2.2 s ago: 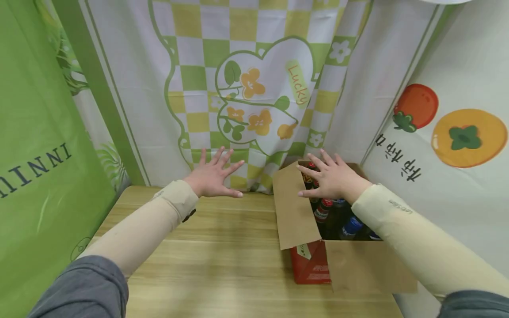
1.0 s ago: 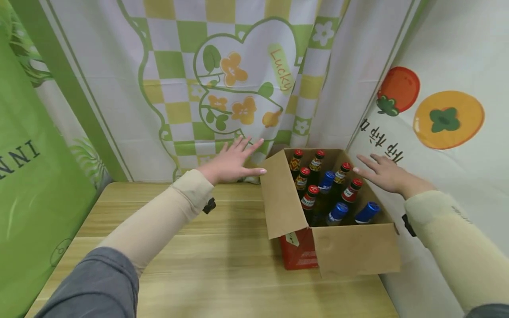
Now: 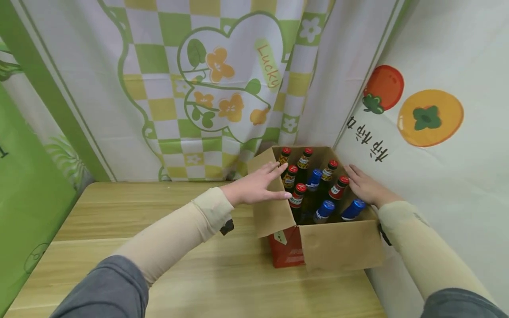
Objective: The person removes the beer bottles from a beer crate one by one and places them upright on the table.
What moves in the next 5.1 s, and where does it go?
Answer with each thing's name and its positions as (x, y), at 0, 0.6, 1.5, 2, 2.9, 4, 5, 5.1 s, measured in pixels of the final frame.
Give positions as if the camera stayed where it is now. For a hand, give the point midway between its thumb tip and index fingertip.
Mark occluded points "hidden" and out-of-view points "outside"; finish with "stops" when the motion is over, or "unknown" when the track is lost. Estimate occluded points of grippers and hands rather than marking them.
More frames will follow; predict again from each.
green beer bottle with red neck label: (296, 201) (296, 201) (302, 206) (306, 198) (314, 189) (292, 159) (214, 190) (210, 194)
left hand: (291, 178) (313, 189) (309, 196) (316, 183) (326, 166) (284, 91) (217, 145) (212, 149)

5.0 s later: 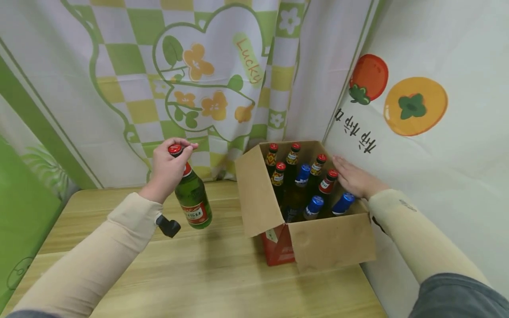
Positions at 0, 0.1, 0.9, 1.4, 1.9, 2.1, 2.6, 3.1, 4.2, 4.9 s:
green beer bottle with red neck label: (191, 193) (188, 196) (193, 195) (206, 192) (214, 187) (214, 188) (211, 187) (212, 187) (215, 178) (215, 178)
green beer bottle with yellow neck label: (278, 181) (278, 181) (278, 181) (278, 181) (278, 181) (278, 181) (278, 181) (278, 181) (278, 181) (290, 179)
left hand: (197, 145) (193, 149) (196, 153) (211, 154) (221, 151) (223, 151) (222, 157) (223, 159) (292, 163) (290, 183)

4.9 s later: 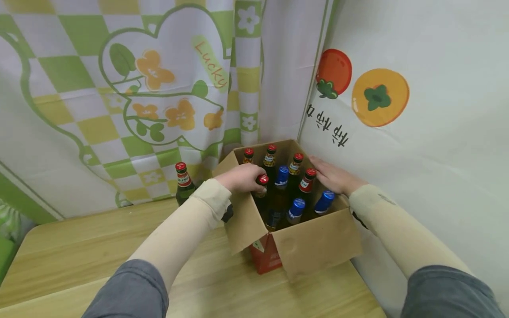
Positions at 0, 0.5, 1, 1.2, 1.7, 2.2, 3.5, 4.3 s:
green beer bottle with yellow neck label: (261, 192) (264, 197) (263, 198) (262, 196) (268, 198) (270, 191) (183, 182) (145, 211)
left hand: (268, 186) (268, 195) (270, 188) (272, 184) (284, 172) (278, 147) (188, 113) (151, 161)

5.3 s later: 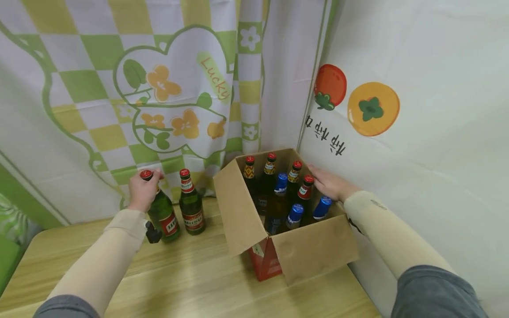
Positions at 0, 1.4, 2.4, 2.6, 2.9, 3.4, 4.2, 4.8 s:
green beer bottle with yellow neck label: (162, 212) (168, 211) (167, 197) stops
green beer bottle with yellow neck label: (249, 173) (249, 173) (249, 173) (249, 173) (253, 182) (256, 185) (258, 190) (260, 184)
left hand: (166, 171) (175, 173) (250, 149) (257, 156) (257, 166) (264, 177) (265, 185) (275, 172)

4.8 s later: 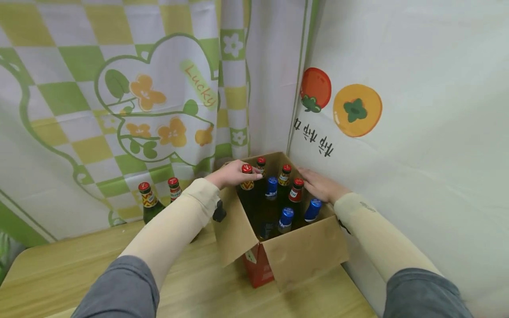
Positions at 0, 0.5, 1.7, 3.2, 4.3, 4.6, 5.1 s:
green beer bottle with yellow neck label: (249, 189) (244, 170) (128, 230) (115, 236) (125, 229) (128, 227) (130, 227)
left hand: (264, 176) (257, 130) (135, 170) (115, 192) (127, 189) (131, 189) (134, 190)

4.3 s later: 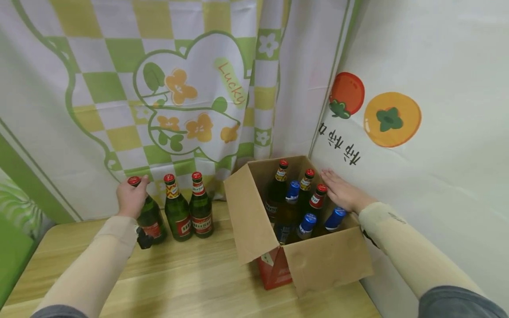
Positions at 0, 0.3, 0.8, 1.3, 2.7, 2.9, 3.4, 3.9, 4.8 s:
left hand: (153, 179) (157, 179) (160, 180) (152, 178) (287, 140) (291, 150) (291, 165) (289, 179) (287, 157)

